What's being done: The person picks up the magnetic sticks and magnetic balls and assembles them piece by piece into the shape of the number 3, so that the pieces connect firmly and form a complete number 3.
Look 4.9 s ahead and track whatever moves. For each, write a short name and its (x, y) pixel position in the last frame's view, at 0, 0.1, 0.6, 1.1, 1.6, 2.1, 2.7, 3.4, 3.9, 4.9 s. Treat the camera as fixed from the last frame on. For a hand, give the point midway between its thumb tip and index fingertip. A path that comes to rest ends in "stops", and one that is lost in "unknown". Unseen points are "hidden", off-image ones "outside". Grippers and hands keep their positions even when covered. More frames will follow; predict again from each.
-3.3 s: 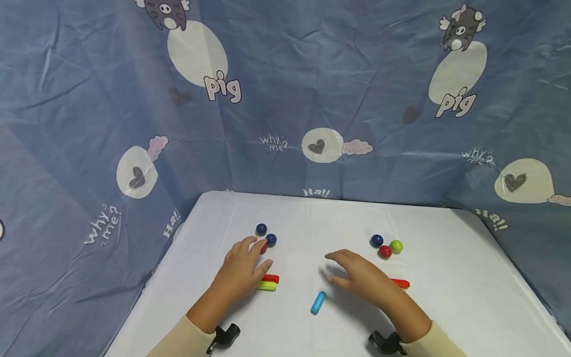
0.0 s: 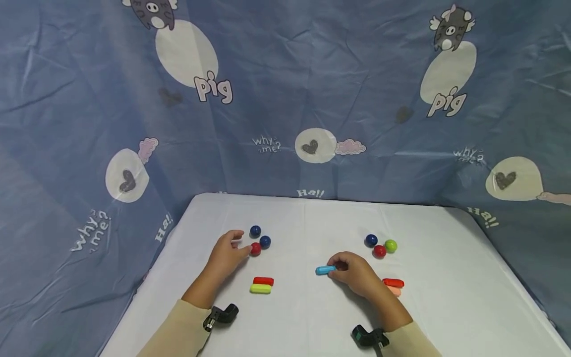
red magnetic ball: (255, 249) (255, 249) (255, 249) (256, 250) (253, 254) (263, 260) (282, 267) (303, 270) (308, 270) (309, 270)
left hand: (241, 240) (242, 240) (246, 244) (250, 248) (247, 251) (258, 259) (277, 266) (297, 270) (303, 271) (304, 272)

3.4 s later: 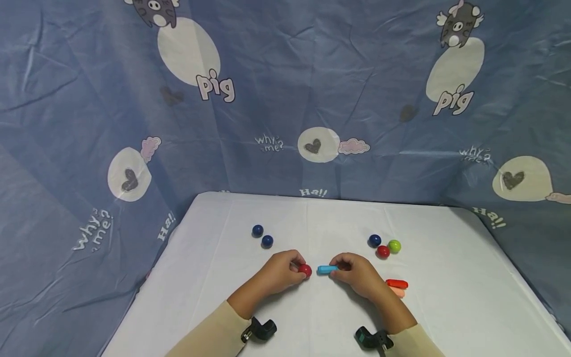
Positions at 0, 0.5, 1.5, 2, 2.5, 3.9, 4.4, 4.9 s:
red magnetic ball: (383, 252) (383, 252) (383, 252) (383, 252) (386, 251) (344, 265) (344, 268) (343, 270)
right hand: (325, 270) (324, 271) (326, 268) (361, 247) (379, 248) (338, 264) (338, 268) (336, 270)

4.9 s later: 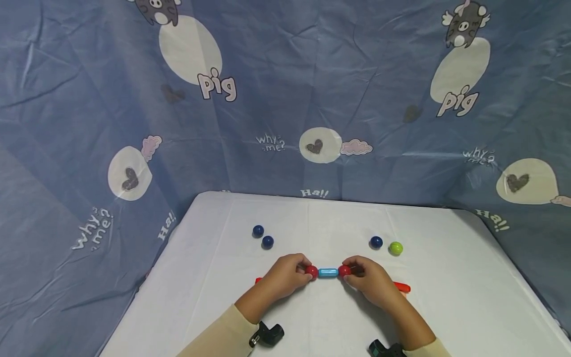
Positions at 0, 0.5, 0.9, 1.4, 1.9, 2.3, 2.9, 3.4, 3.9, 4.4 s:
red magnetic stick: (401, 287) (401, 287) (401, 287) (399, 285) (397, 286) (397, 286) (387, 277) (363, 259) (348, 254) (358, 259)
right hand: (337, 272) (350, 268) (384, 273) (392, 286) (393, 288) (394, 289) (382, 279) (360, 263) (346, 257) (353, 260)

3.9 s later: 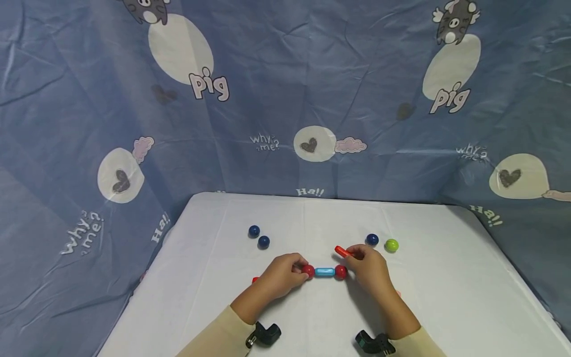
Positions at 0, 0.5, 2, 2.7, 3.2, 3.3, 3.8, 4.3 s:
left hand: (303, 272) (303, 272) (303, 271) (304, 273) (304, 273) (304, 273) (304, 273) (317, 267)
right hand: (342, 255) (349, 258) (343, 250) (336, 250) (335, 250) (335, 250) (340, 249) (363, 239)

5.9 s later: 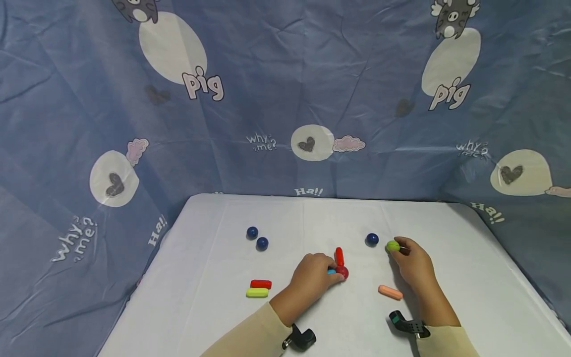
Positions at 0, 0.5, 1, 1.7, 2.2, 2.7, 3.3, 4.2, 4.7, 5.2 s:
green magnetic ball: (393, 247) (383, 240) (364, 240) (346, 241) (344, 243) (341, 243) stops
right hand: (387, 244) (378, 239) (358, 238) (341, 240) (339, 241) (336, 241) (336, 241) (358, 248) (381, 282) (388, 296)

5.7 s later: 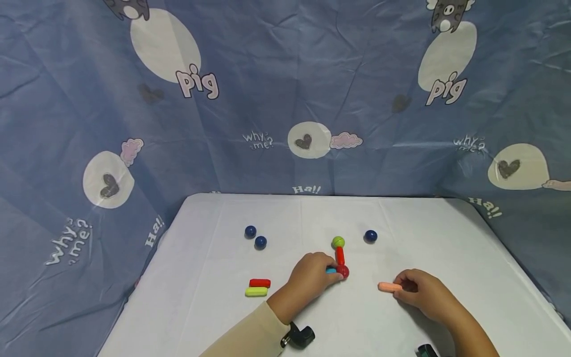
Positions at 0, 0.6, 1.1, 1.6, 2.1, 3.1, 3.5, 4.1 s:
peach magnetic stick: (390, 288) (386, 278) (375, 263) (363, 243) (350, 230) (339, 227) stops
right hand: (387, 290) (383, 280) (372, 262) (359, 239) (349, 226) (331, 225) stops

